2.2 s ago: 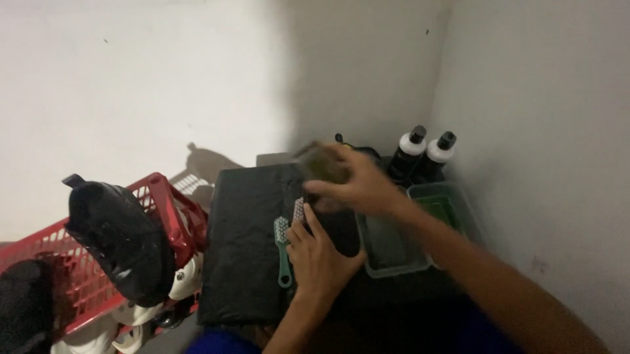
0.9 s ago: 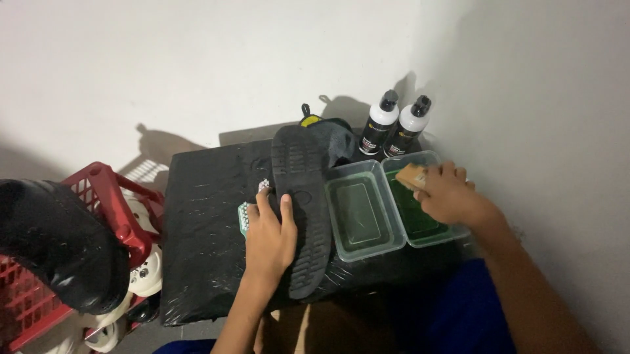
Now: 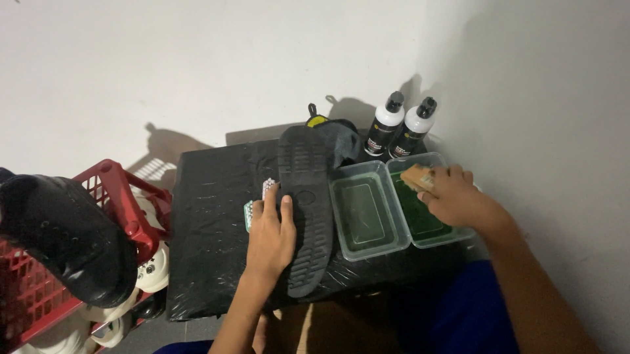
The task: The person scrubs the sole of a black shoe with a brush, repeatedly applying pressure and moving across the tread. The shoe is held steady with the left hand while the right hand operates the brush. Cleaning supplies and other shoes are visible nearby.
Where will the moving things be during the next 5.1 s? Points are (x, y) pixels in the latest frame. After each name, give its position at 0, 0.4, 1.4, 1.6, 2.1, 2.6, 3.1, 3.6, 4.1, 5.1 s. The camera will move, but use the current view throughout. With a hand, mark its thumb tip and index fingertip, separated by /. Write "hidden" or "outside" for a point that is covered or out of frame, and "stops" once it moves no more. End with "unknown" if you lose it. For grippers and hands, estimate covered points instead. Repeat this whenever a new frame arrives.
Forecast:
wooden scrub brush: (422, 181) (425, 181) (319, 151) (313, 168) (322, 147) (305, 171) (300, 175) (300, 173) (299, 183) (303, 181)
left hand: (284, 198)/(278, 187) (286, 198)/(279, 187) (285, 202)/(280, 189) (289, 204)/(285, 191) (294, 209)/(285, 194) (310, 217)/(286, 196) (324, 228)/(286, 198) stops
right hand: (421, 195)/(438, 173) (421, 193)/(439, 175) (328, 172)/(311, 150) (323, 186)/(310, 174) (331, 167)/(318, 154) (312, 190)/(298, 177) (309, 195)/(295, 185) (308, 196)/(290, 180) (311, 203)/(287, 189) (309, 201)/(295, 184)

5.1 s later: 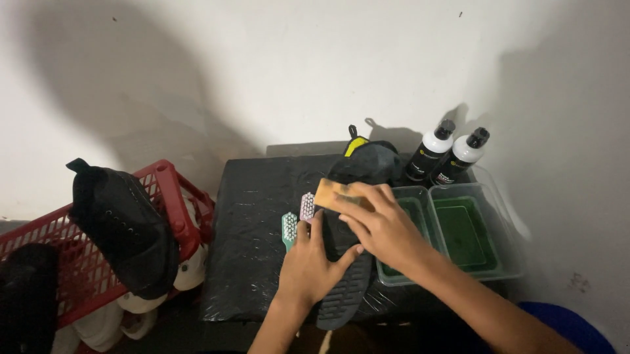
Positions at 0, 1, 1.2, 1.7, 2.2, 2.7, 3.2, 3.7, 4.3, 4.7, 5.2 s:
wooden scrub brush: (342, 198) (353, 183) (348, 185) (342, 193) (343, 197) (344, 191) (342, 194) (350, 180) (365, 170) (369, 173) (370, 178)
right hand: (345, 218)/(334, 200) (356, 205)/(345, 185) (352, 207)/(339, 189) (352, 212)/(334, 191) (351, 220)/(335, 196) (352, 212)/(337, 192) (349, 214)/(335, 193) (355, 202)/(340, 180) (368, 192)/(359, 170) (373, 194)/(364, 173) (373, 200)/(363, 176)

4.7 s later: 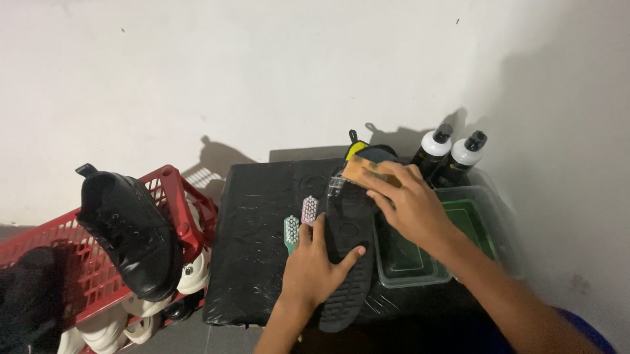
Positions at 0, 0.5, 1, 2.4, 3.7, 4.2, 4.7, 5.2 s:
wooden scrub brush: (368, 175) (369, 181) (356, 199) (356, 201) (358, 202) (362, 194) (368, 181) (373, 178)
right hand: (372, 195)/(363, 175) (373, 202)/(363, 178) (364, 222)/(351, 197) (361, 224)/(350, 201) (360, 228)/(350, 202) (364, 221)/(351, 192) (370, 204)/(361, 175) (373, 200)/(368, 175)

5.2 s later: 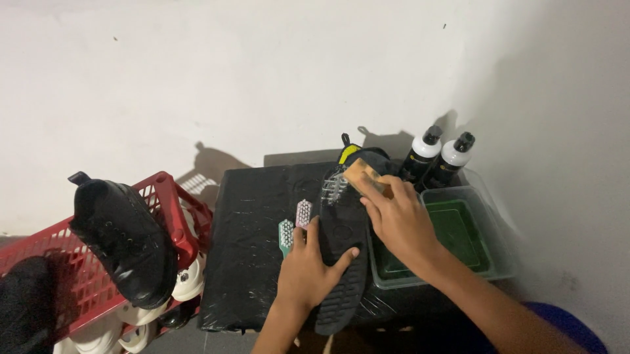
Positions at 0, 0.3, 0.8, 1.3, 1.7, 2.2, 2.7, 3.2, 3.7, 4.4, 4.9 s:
wooden scrub brush: (365, 181) (351, 201) (363, 188) (372, 184) (370, 186) (373, 189) (363, 202) (355, 204) (366, 193) (349, 209) (353, 189)
right hand: (366, 202)/(361, 177) (355, 223)/(339, 199) (366, 212)/(353, 184) (368, 204)/(363, 177) (367, 209)/(364, 181) (368, 211)/(365, 181) (359, 228)/(354, 196) (356, 228)/(346, 202) (366, 215)/(357, 181) (355, 229)/(341, 207) (356, 207)/(342, 185)

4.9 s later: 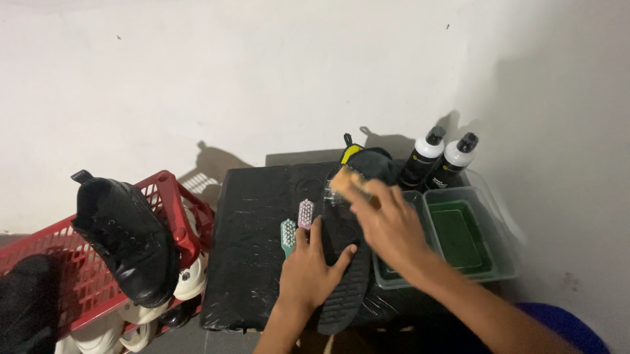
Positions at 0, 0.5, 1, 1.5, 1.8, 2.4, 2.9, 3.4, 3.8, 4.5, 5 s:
wooden scrub brush: (353, 189) (368, 173) (347, 189) (352, 183) (348, 187) (358, 184) (347, 200) (354, 186) (356, 181) (348, 193) (357, 177)
right hand: (357, 207)/(343, 185) (365, 194)/(360, 168) (349, 213)/(336, 189) (355, 206)/(342, 177) (353, 211)/(340, 183) (361, 207)/(349, 178) (352, 221)/(337, 200) (358, 208)/(347, 184) (358, 205)/(346, 182) (357, 214)/(339, 194) (360, 199)/(351, 176)

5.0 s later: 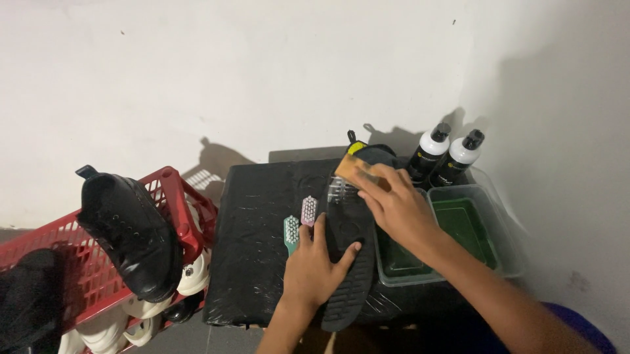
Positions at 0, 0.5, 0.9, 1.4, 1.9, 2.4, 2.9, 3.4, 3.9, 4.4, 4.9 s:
wooden scrub brush: (360, 174) (362, 181) (360, 182) (353, 193) (357, 180) (362, 182) (351, 194) (355, 179) (363, 175) (353, 191) (359, 178)
right hand: (363, 196)/(354, 173) (365, 203)/(354, 175) (362, 203)/(367, 168) (358, 217)/(359, 178) (359, 202)/(362, 168) (365, 203)/(364, 170) (355, 216)/(352, 189) (359, 200)/(355, 172) (365, 193)/(363, 173) (358, 212)/(354, 185) (363, 199)/(361, 172)

